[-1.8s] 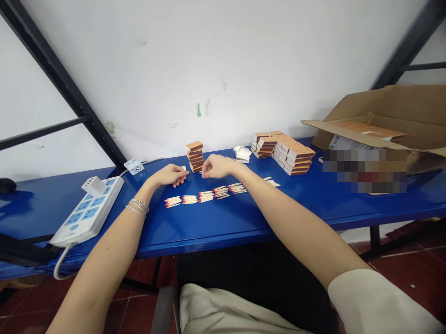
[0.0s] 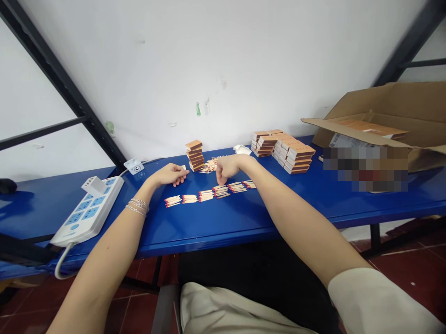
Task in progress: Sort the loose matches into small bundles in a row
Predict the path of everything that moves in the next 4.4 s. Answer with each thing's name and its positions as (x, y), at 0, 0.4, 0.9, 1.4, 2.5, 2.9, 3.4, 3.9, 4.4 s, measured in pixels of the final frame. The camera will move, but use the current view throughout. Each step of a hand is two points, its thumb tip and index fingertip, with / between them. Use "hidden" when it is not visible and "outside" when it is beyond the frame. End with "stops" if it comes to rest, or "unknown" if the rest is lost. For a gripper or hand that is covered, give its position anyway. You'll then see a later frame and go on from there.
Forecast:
red-tipped wooden match: hidden (220, 171) (220, 169) (233, 182) hidden hidden hidden hidden hidden
red-tipped wooden match: hidden hidden hidden hidden hidden (233, 167) (259, 172) (263, 175) (263, 175)
right hand: (223, 183)/(220, 184) (226, 170)/(219, 169) (225, 173)/(222, 170) (238, 183)/(233, 182) (249, 178)/(246, 179) (237, 168)/(234, 168) (261, 170)/(256, 171) (245, 179)/(241, 179) (241, 167)/(238, 165)

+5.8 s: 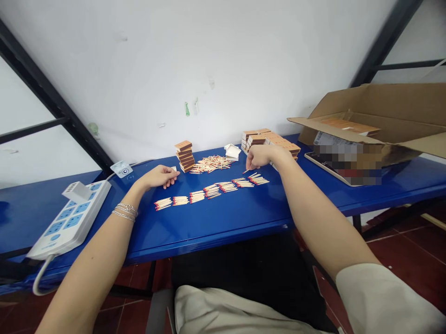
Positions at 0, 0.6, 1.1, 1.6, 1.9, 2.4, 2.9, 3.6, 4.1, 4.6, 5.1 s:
red-tipped wooden match: hidden hidden hidden (232, 161) (231, 173) (229, 173) (220, 181) (223, 182) (223, 182) hidden hidden
red-tipped wooden match: hidden hidden hidden hidden hidden hidden hidden hidden (215, 169) (211, 185) hidden
right hand: (252, 171)/(250, 170) (230, 167)/(229, 167) (231, 164)/(230, 167) (236, 161)/(233, 162) (242, 172)/(239, 172) (233, 172)/(230, 172) (225, 181)/(223, 183) (223, 176)/(220, 176) (223, 168)/(219, 169) (216, 184)/(214, 186) (217, 171)/(214, 173)

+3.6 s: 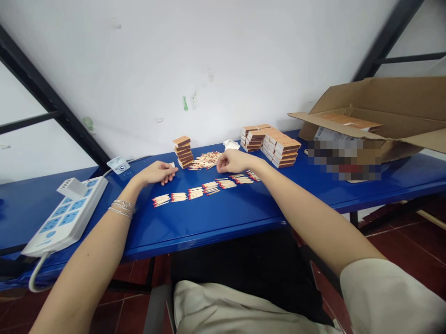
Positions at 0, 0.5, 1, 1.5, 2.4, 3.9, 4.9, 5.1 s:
red-tipped wooden match: hidden (214, 166) (210, 182) hidden hidden hidden hidden hidden
red-tipped wooden match: hidden hidden hidden hidden hidden (208, 165) (179, 190) (179, 190)
right hand: (222, 173)/(219, 173) (222, 165)/(218, 165) (215, 180)/(212, 182) (216, 167)/(213, 170) (199, 166)/(198, 165) (213, 165)/(209, 167) (180, 183)/(177, 183) (203, 161)/(199, 161)

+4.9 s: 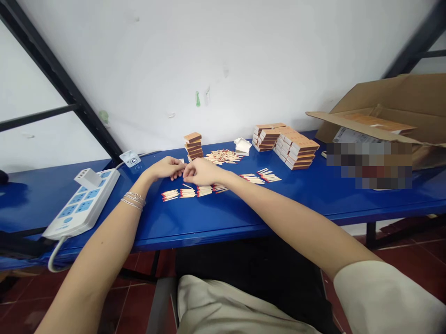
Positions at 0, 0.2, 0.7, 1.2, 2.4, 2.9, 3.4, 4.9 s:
red-tipped wooden match: hidden hidden (203, 163) (183, 163) (172, 189) hidden hidden hidden
red-tipped wooden match: hidden hidden hidden hidden hidden hidden (209, 167) (169, 188)
left hand: (191, 168)/(183, 174) (191, 167)/(182, 173) (189, 184)/(189, 177) (183, 175)/(186, 175) (183, 174)/(186, 173) (190, 172)/(186, 173) (190, 172)/(186, 174) (182, 172)/(185, 173)
right hand: (189, 178)/(186, 178) (213, 158)/(208, 158) (208, 160)/(205, 163) (187, 172)/(184, 174) (177, 184)/(171, 190) (211, 162)/(211, 162) (211, 159)/(208, 162) (176, 186)/(172, 188)

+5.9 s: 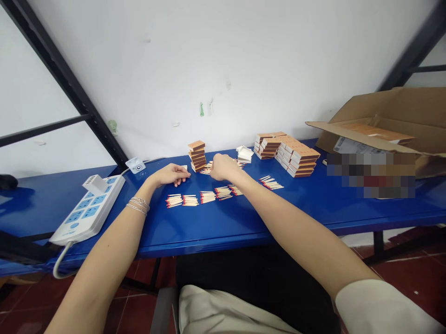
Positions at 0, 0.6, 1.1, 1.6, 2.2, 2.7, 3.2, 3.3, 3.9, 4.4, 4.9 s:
red-tipped wooden match: hidden hidden (204, 174) (204, 187) (207, 190) hidden hidden hidden hidden hidden hidden
red-tipped wooden match: hidden hidden hidden hidden hidden (207, 172) (220, 185) (222, 186) hidden hidden hidden

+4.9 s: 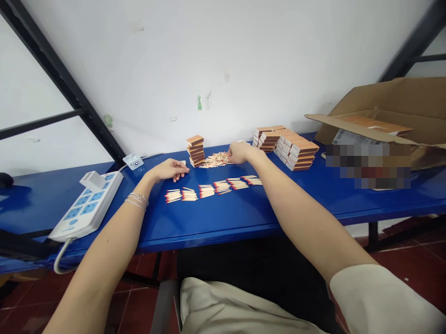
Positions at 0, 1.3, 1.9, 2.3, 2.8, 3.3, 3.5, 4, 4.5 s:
red-tipped wooden match: (229, 161) (246, 174) hidden hidden hidden hidden hidden hidden hidden
red-tipped wooden match: hidden hidden hidden hidden (236, 163) (240, 156) (258, 167) (261, 171) hidden
right hand: (233, 162)/(230, 160) (249, 174)/(244, 174) (245, 162)/(242, 161) (242, 160)/(240, 162) (239, 161)/(237, 163) (247, 160)/(243, 162) (262, 165)/(258, 167) (262, 170)/(258, 171) (240, 166)/(237, 166)

